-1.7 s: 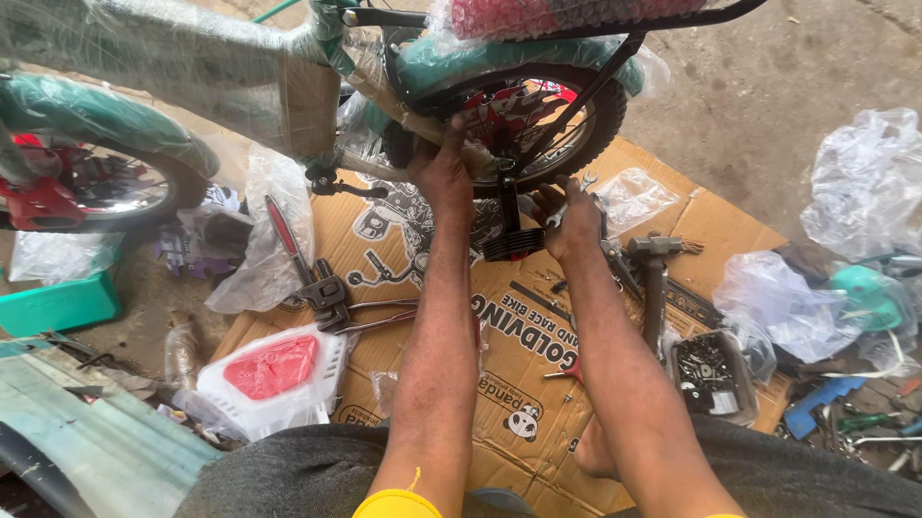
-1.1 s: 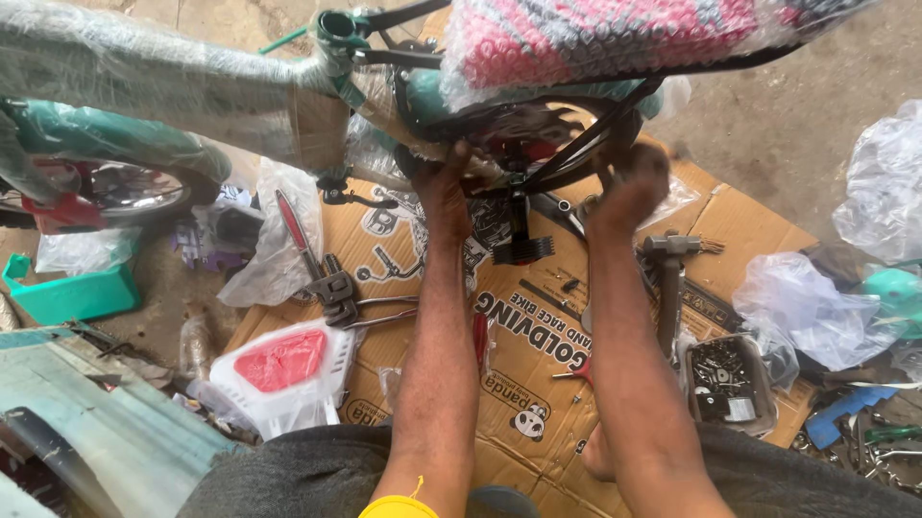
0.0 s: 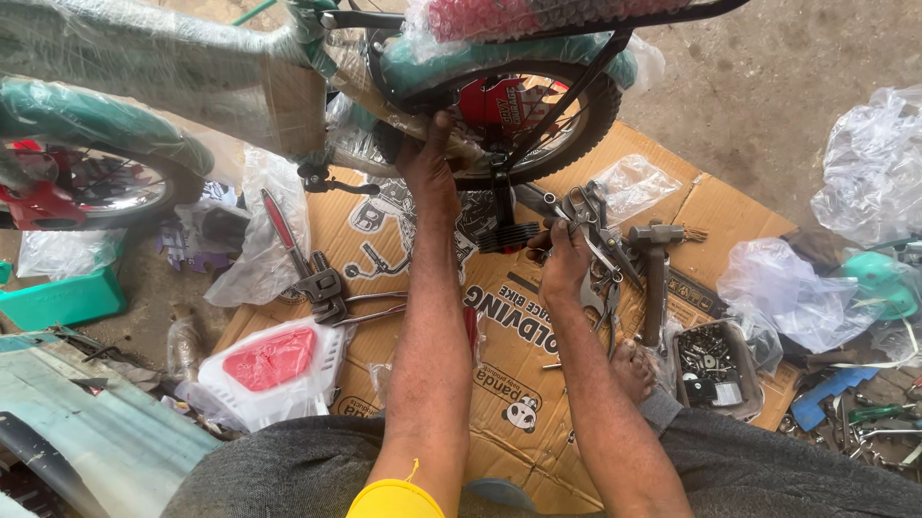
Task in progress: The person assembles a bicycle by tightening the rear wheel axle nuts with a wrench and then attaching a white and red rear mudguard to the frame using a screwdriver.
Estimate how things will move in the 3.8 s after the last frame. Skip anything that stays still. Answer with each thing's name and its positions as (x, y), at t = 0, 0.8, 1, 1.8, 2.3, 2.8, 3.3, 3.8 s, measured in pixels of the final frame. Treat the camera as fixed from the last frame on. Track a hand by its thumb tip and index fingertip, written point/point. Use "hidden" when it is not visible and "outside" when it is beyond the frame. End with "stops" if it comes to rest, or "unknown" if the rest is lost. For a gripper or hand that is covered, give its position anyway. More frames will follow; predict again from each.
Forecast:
teal child's bicycle in plastic wrap: (334, 78) (328, 66) (328, 65) (337, 85) (352, 87) (358, 88) (356, 82) (356, 81)
small steel wrench: hidden hidden hidden (479, 164) (461, 150) stops
left hand: (442, 117)/(439, 113) (437, 112)/(437, 116) (437, 110)/(435, 112) (399, 111)/(444, 106) (408, 113)/(455, 102) (405, 111)/(454, 103) (423, 111)/(452, 101) (426, 109)/(454, 98)
right hand: (562, 220)/(549, 224) (559, 219)/(544, 223) (560, 218)/(545, 223) (475, 180)/(481, 171) (458, 154)/(466, 154) (456, 155)/(457, 168) (456, 153)/(462, 168) (458, 151)/(459, 159)

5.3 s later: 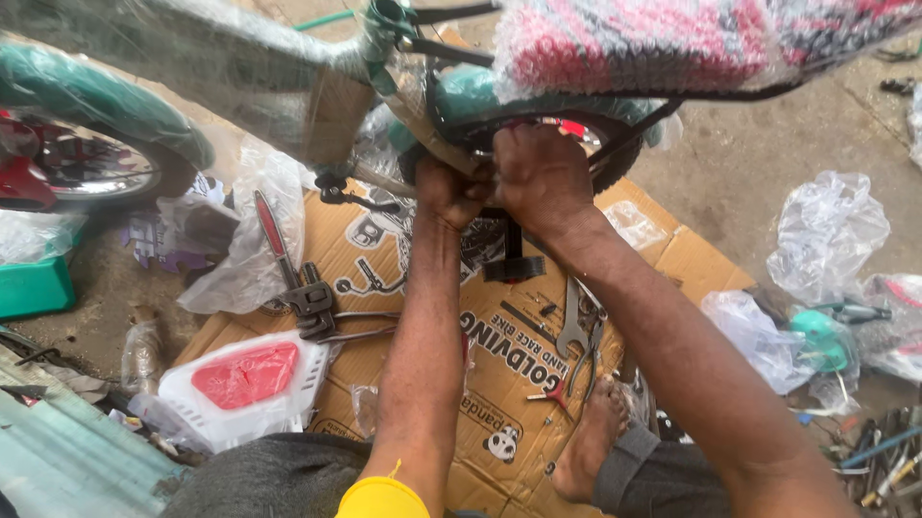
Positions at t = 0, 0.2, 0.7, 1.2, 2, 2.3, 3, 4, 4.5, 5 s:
teal child's bicycle in plastic wrap: (389, 92) (390, 87) (384, 70) (382, 73) (384, 88) (386, 88) (395, 88) (397, 107) (395, 136) (391, 123)
small steel wrench: (487, 158) (490, 157) (513, 155) (518, 153) (519, 172) (507, 159) hidden (484, 183) (631, 9) hidden
left hand: (449, 136)/(468, 141) (449, 133)/(465, 142) (447, 124)/(464, 133) (445, 159)/(472, 138) (486, 141)/(469, 132) (469, 151)/(475, 150) (491, 153)/(484, 135) (491, 154)/(481, 140) (485, 173)/(469, 157) (482, 161)/(467, 151)
right hand: (476, 188)/(510, 160) (502, 156)/(512, 161) (526, 163)/(530, 157) (534, 165)/(539, 159) (536, 182)/(538, 166) (518, 171)/(523, 181) (474, 170)/(488, 156) (490, 211)/(494, 183) (619, 27)/(630, 3) outside/(600, 20)

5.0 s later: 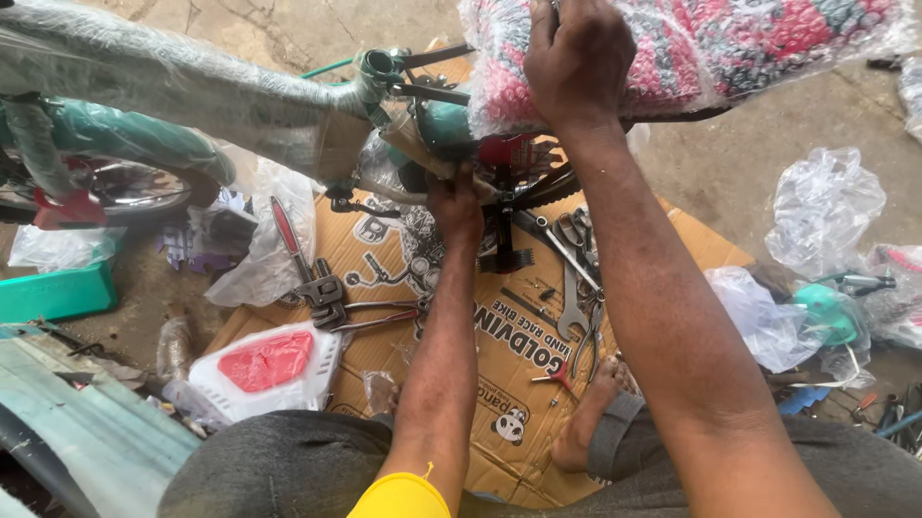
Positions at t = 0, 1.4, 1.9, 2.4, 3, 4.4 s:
teal child's bicycle in plastic wrap: (380, 122) hidden (372, 135) (371, 132) (378, 131) (389, 144)
small steel wrench: hidden hidden (480, 54) (326, 169) hidden hidden
red screwdriver: hidden (459, 353) (459, 353) (459, 353) (459, 353) (492, 356)
left hand: (467, 153)/(454, 147) (395, 136)/(405, 129) (455, 114)/(458, 109) (342, 172)/(355, 158) (407, 164)/(414, 158) (416, 160)/(411, 168)

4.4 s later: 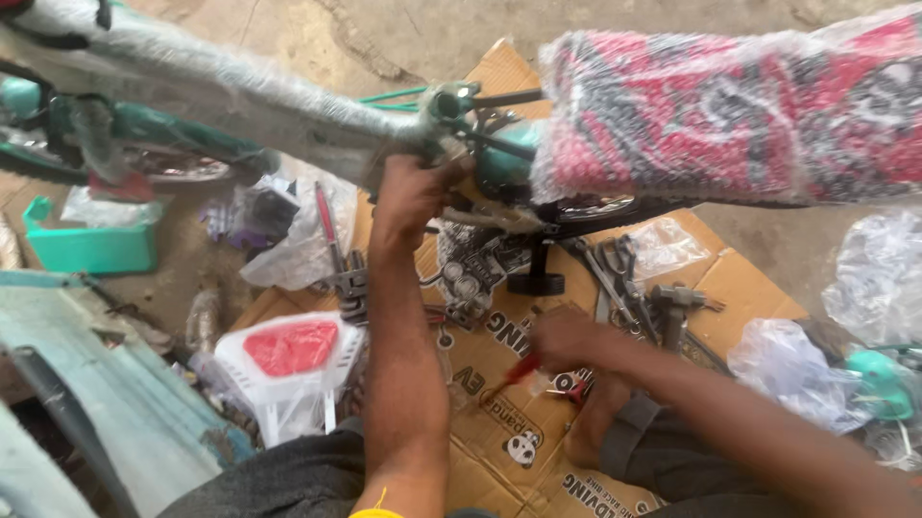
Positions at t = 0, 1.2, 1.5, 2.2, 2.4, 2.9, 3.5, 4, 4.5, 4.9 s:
red screwdriver: (514, 374) (696, 55) (605, 104) (568, 115) (578, 111) (578, 111) (581, 116) (582, 119) (572, 122) (582, 115)
left hand: (469, 169)/(463, 177) (482, 161)/(451, 173) (461, 157)/(446, 160) (472, 192)/(471, 170) (470, 193)/(470, 161) (472, 188)/(480, 174) (494, 172)/(481, 167) (498, 171)/(482, 166) (493, 168)/(482, 164) (458, 181)/(470, 177)
right hand: (543, 366)/(545, 354) (798, 131)/(780, 105) (694, 114)/(699, 79) (651, 82)/(627, 75) (653, 99)/(632, 79) (645, 104)/(628, 76) (634, 104)/(644, 97) (641, 110)/(644, 98) (632, 115)/(638, 107) (616, 125)/(631, 98)

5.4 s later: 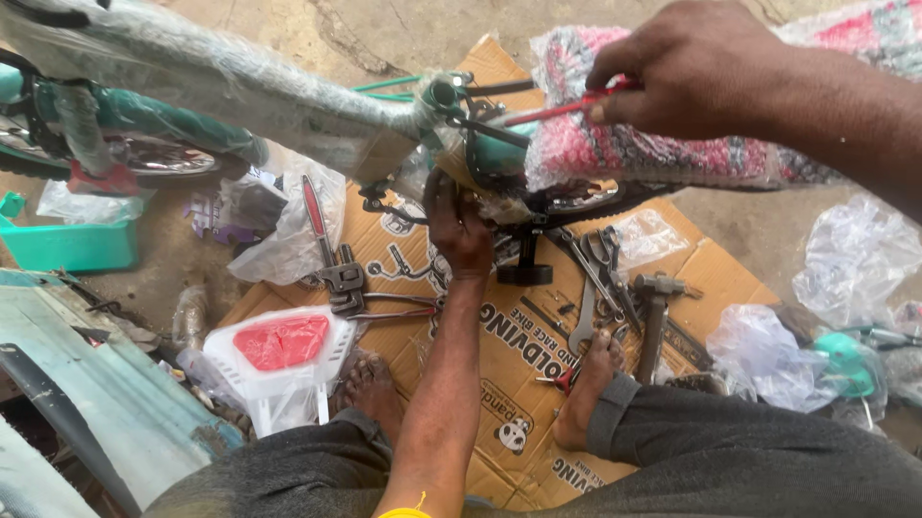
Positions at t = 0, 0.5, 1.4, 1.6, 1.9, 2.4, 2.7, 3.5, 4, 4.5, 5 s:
small steel wrench: (434, 178) (422, 158) (411, 162) (414, 161) (430, 180) (433, 188) (401, 156) hidden hidden hidden (405, 223)
red screwdriver: (565, 108) (564, 104) (560, 107) (559, 105) (560, 110) (561, 113) (558, 108) (560, 122) (548, 111) stops
left hand: (462, 189)/(455, 167) (432, 175)/(435, 157) (420, 170)/(430, 157) (427, 169)/(432, 155) (439, 179)/(438, 159) (442, 186)/(443, 171) (418, 162)/(428, 169) (452, 188)/(457, 182) (413, 166)/(424, 174) (476, 212)/(474, 206) (395, 206)/(403, 207)
right hand: (595, 120)/(607, 94) (598, 115)/(613, 78) (594, 116)/(607, 82) (594, 112)/(604, 82) (592, 119)/(606, 96) (593, 121)/(608, 93) (595, 117)/(613, 83) (593, 127)/(608, 113) (584, 116)/(595, 91) (581, 122)/(592, 94) (585, 116)/(601, 90)

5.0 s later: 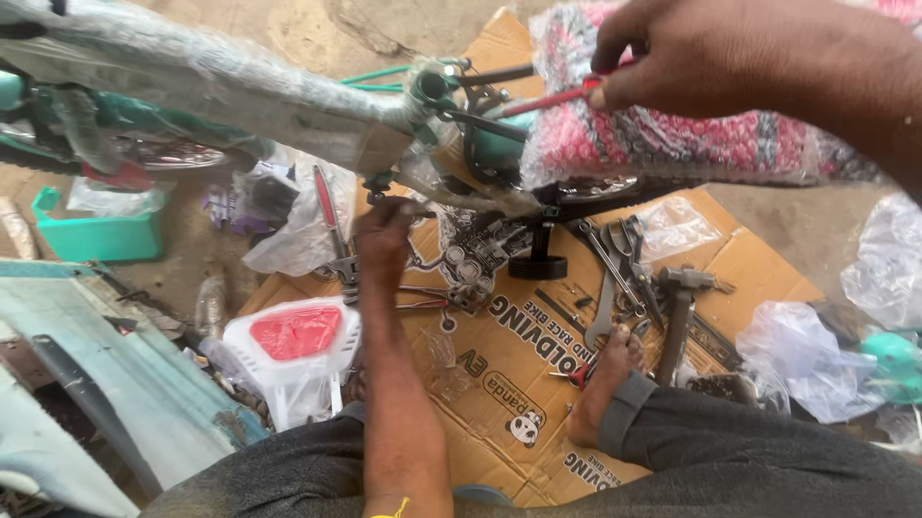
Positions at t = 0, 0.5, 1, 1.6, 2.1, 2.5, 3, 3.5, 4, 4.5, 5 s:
teal child's bicycle in plastic wrap: (425, 135) (425, 135) (425, 135) (425, 135) (425, 135) (427, 138) (424, 104) (423, 51) (426, 61) stops
small steel wrench: (418, 213) (408, 143) (419, 163) (480, 226) (525, 273) (565, 247) (573, 237) (656, 177) (634, 176) (607, 200) (681, 186)
red screwdriver: (559, 98) (561, 93) (563, 97) (557, 95) (511, 260) (497, 311) stops
left hand: (407, 196)/(416, 197) (419, 144)/(429, 149) (426, 158)/(435, 151) (571, 241)/(562, 233) (529, 246)/(527, 241) (519, 170)/(492, 162) (520, 160)/(507, 169) (513, 129)/(505, 133) (514, 129)/(501, 132) stops
right hand: (605, 100)/(625, 68) (599, 100)/(619, 67) (612, 101)/(628, 73) (611, 105)/(599, 78) (534, 291)/(542, 238) (562, 250)/(555, 245) (585, 209)/(583, 200) (640, 173)/(643, 157) (616, 184)/(615, 169) (608, 179)/(615, 164) (655, 180)/(666, 164)

